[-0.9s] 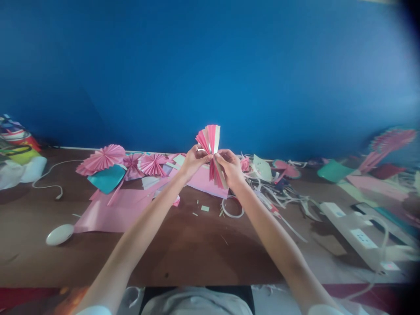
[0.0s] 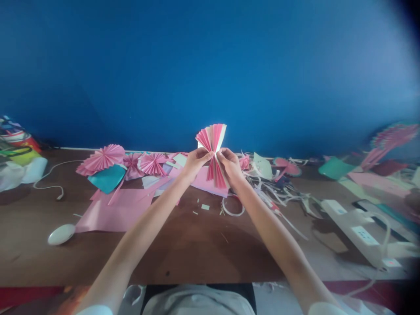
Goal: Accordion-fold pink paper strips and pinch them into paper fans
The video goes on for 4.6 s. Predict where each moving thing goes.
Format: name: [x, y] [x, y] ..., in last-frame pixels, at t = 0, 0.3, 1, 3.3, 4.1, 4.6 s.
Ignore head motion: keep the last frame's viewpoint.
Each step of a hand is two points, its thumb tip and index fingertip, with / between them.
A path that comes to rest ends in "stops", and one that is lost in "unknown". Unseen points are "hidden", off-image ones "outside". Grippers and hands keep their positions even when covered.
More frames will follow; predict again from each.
small pink pleated paper fan: [210, 153] [209, 153] [210, 156] [199, 155] [204, 157] [209, 160]
left hand: [214, 154]/[213, 155] [212, 152]/[210, 154] [216, 158]/[214, 157] [203, 154]/[199, 148] [208, 157]/[203, 152] [216, 162]/[212, 156]

